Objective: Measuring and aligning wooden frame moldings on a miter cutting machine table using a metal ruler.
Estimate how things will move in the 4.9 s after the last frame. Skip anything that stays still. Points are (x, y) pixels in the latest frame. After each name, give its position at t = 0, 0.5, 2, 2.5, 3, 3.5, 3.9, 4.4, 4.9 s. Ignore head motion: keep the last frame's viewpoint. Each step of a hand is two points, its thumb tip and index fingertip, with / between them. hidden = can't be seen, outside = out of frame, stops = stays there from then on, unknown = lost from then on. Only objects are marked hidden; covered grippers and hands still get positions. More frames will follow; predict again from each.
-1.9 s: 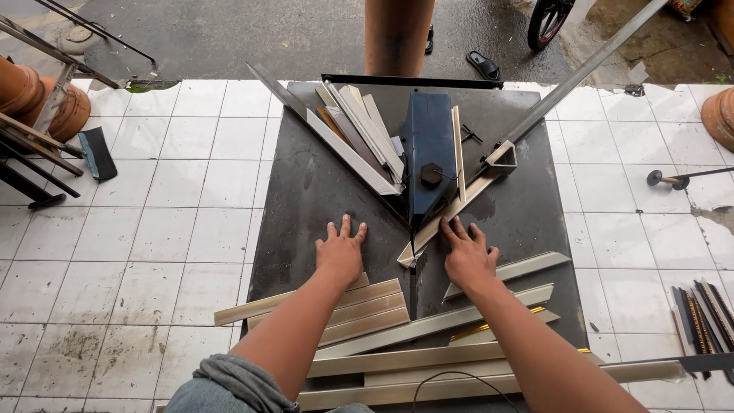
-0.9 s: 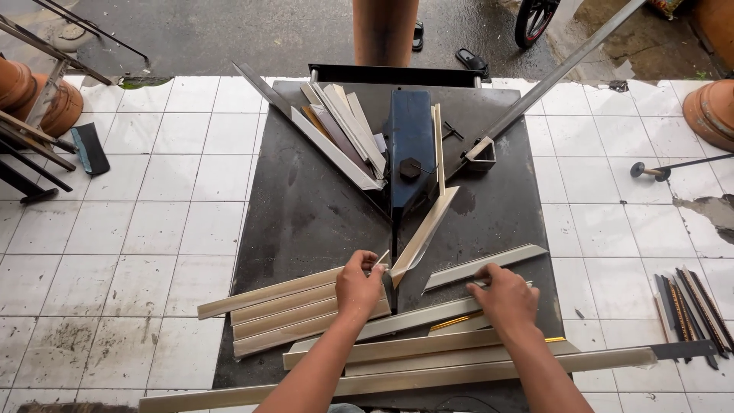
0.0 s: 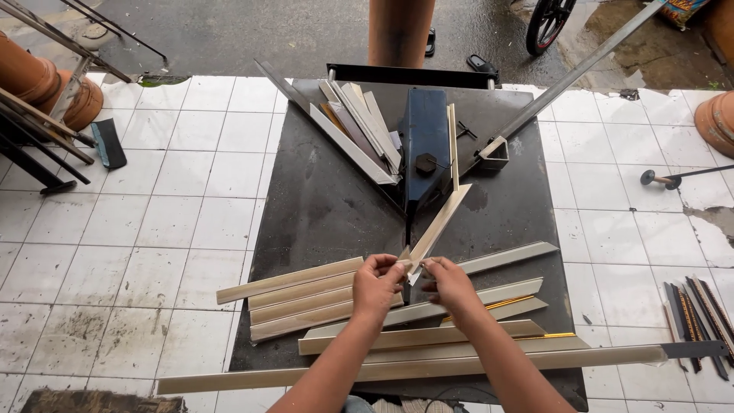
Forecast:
beige frame molding: (439, 226) (439, 226) (525, 252) (504, 262) stops
beige frame molding: (290, 280) (290, 280) (290, 280) (290, 280) (290, 280) (290, 280) (292, 282) (338, 230) (345, 218)
grey mitered molding: (493, 262) (493, 262) (513, 261) hidden hidden hidden hidden hidden hidden
small molding offcut: (411, 265) (492, 276) (512, 277) stops
left hand: (403, 266)/(397, 261) (435, 286)/(439, 280) (455, 282)/(459, 265) (454, 285)/(453, 263) (430, 288)/(425, 327) (382, 298)/(384, 287) (322, 278)/(324, 261) (354, 232)/(368, 219) (367, 258)/(371, 226)
right hand: (426, 263)/(420, 263) (492, 250)/(492, 264) (558, 266)/(557, 255) (553, 264)/(534, 244) (528, 266)/(523, 282) (471, 283)/(457, 270) (427, 286)/(419, 276) (424, 276)/(419, 269) (455, 240)/(457, 220)

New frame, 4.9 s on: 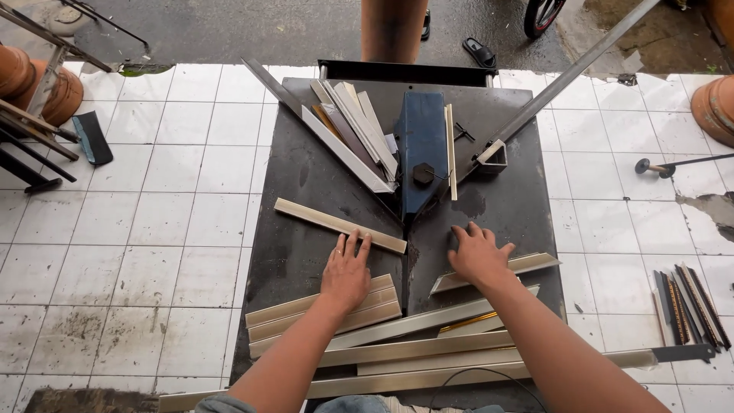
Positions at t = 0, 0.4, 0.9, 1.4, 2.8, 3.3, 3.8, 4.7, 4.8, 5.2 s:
beige frame molding: (341, 226) (361, 197) (372, 202) (369, 200) (365, 195) (363, 206) (354, 243) (420, 231) (419, 230) (445, 197)
small triangular molding offcut: hidden hidden hidden hidden (413, 248) (420, 261) (498, 287) (491, 286) stops
left hand: (364, 271)/(368, 237) (372, 252)/(380, 216) (372, 254)/(381, 219) (373, 258)/(379, 218) (372, 255)/(378, 216) (370, 248)/(381, 215) (375, 251)/(383, 241) (356, 248)/(362, 223) (350, 244)/(362, 222) (350, 244)/(363, 221)
right hand: (452, 251)/(455, 229) (460, 251)/(459, 230) (460, 256)/(457, 230) (464, 257)/(457, 231) (423, 246)/(442, 233) (420, 268)/(425, 267) (494, 288)/(502, 273) (435, 245)/(442, 225) (424, 254)/(426, 231) (441, 230)/(450, 205)

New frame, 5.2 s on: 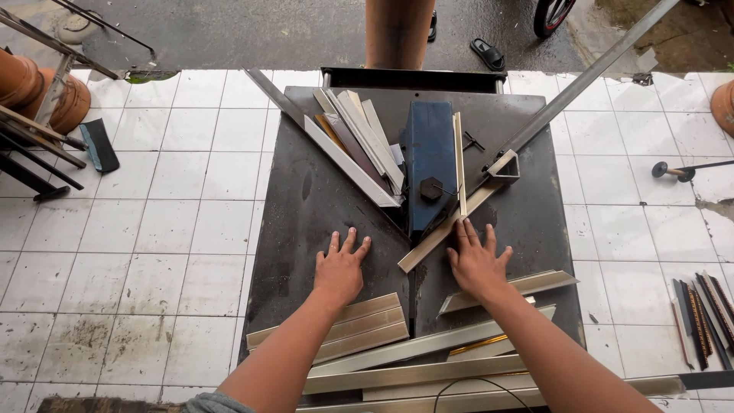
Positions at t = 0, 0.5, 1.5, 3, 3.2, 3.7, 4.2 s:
beige frame molding: (454, 215) (456, 213) (461, 210) (502, 290) (499, 275) stops
small molding offcut: (529, 301) (529, 301) (529, 301) hidden (524, 309) (509, 308) (502, 308)
small molding offcut: hidden hidden (404, 266) (429, 333) (443, 333) (464, 341) (461, 349)
left hand: (353, 267)/(367, 241) (353, 269)/(368, 240) (409, 271)/(383, 250) (430, 350)/(422, 337) (445, 350)/(436, 337) (468, 358)/(457, 345) (466, 367)/(454, 353)
right hand: (450, 250)/(460, 223) (460, 258)/(453, 224) (464, 259)/(451, 224) (507, 308)/(494, 283) (542, 309)/(553, 298) (497, 322)/(528, 303) (495, 316)/(512, 305)

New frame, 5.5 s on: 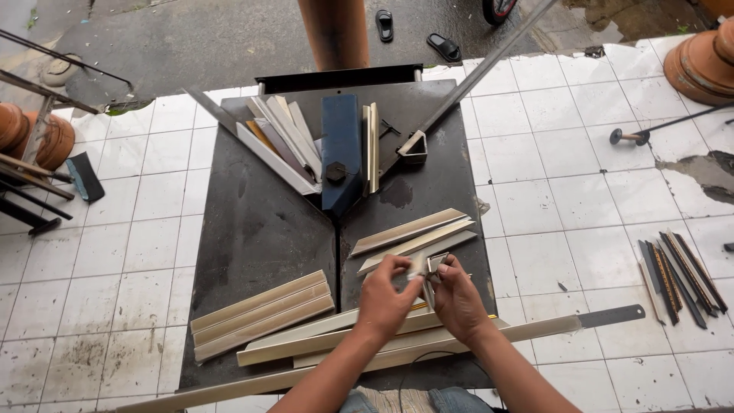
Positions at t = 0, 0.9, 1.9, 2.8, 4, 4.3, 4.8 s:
small molding offcut: (435, 265) (461, 273) (474, 194) hidden hidden hidden hidden
small triangular molding offcut: (430, 271) hidden (484, 191) hidden hidden hidden hidden
small molding offcut: (415, 267) (451, 294) (471, 185) hidden hidden hidden hidden
left hand: (421, 278)/(414, 268) (436, 301)/(431, 303) (464, 213)/(487, 235) (430, 219)/(431, 256) (274, 291)/(285, 313) (272, 276)/(283, 316) (280, 293)/(299, 305)
right hand: (439, 268)/(444, 268) (460, 250)/(457, 255) (484, 183)/(483, 187) (521, 174)/(516, 168) (399, 280)/(397, 263) (382, 298)/(380, 288) (382, 304)/(392, 270)

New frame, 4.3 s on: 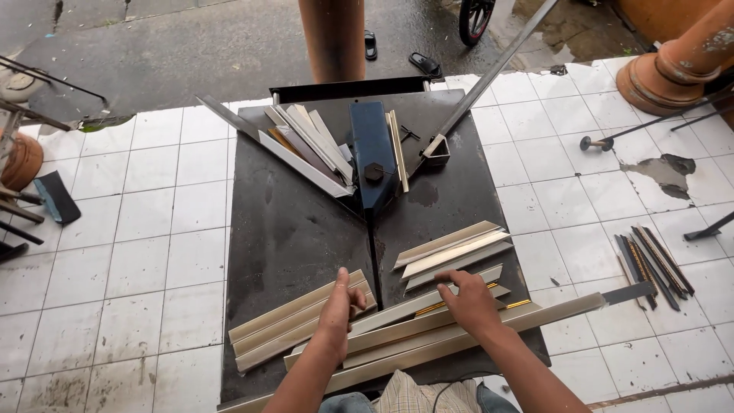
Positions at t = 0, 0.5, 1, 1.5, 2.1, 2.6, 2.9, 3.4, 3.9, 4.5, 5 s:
beige frame molding: (296, 304) (296, 304) (296, 304) (305, 307) (336, 254) (320, 226) (325, 217) (339, 208) (334, 205) (334, 203) (334, 198)
left hand: (342, 270)/(359, 307) (351, 285)/(370, 296) (332, 297)/(340, 316) (322, 302)/(324, 294) (329, 266)/(334, 244) (350, 273)/(345, 243) (353, 260)/(345, 225) (356, 253)/(345, 215) (355, 253)/(347, 215) (356, 253)/(346, 214) (349, 243)/(345, 210)
right hand: (440, 287)/(436, 278) (436, 294)/(441, 261) (430, 285)/(427, 274) (422, 281)/(419, 270) (387, 271)/(388, 277) (419, 231)/(419, 218) (436, 234)/(425, 220) (438, 232)/(426, 220) (437, 233)/(425, 220) (436, 235)/(425, 220) (432, 228)/(421, 215)

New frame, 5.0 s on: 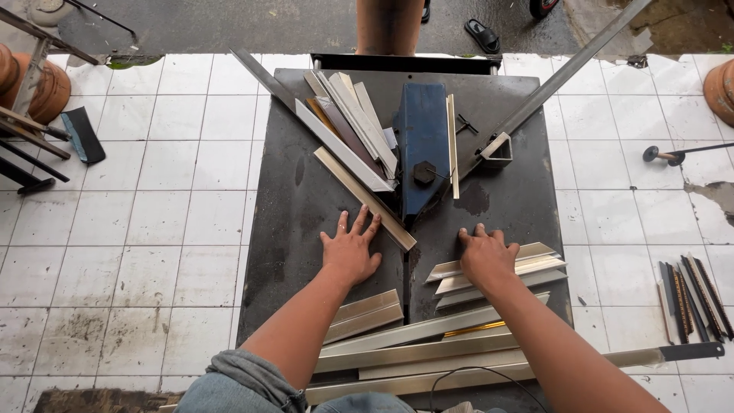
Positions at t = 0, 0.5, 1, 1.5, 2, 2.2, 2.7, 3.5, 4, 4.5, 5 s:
beige frame molding: (366, 198) (364, 182) (360, 216) (318, 270) (401, 276) (423, 251) (425, 234) (442, 210) (445, 207) (446, 191) (451, 188)
small triangular molding offcut: hidden (410, 227) (410, 227) (406, 288) (404, 305) stops
left hand: (378, 257)/(378, 218) (369, 238)/(377, 199) (369, 271)/(380, 234) (344, 277)/(343, 259) (411, 280)/(405, 254) (382, 269)/(377, 246) (361, 261)/(364, 233) (360, 261)/(362, 232) (360, 261)/(363, 232) (361, 243)/(363, 214) (359, 247)/(362, 219)
right hand: (474, 252)/(462, 232) (477, 238)/(463, 215) (439, 261)/(444, 244) (407, 292)/(411, 290) (439, 250)/(444, 256) (477, 231)/(485, 229) (429, 257)/(433, 228) (432, 249)/(434, 220) (436, 249)/(435, 223) (452, 237)/(435, 207) (450, 243)/(434, 211)

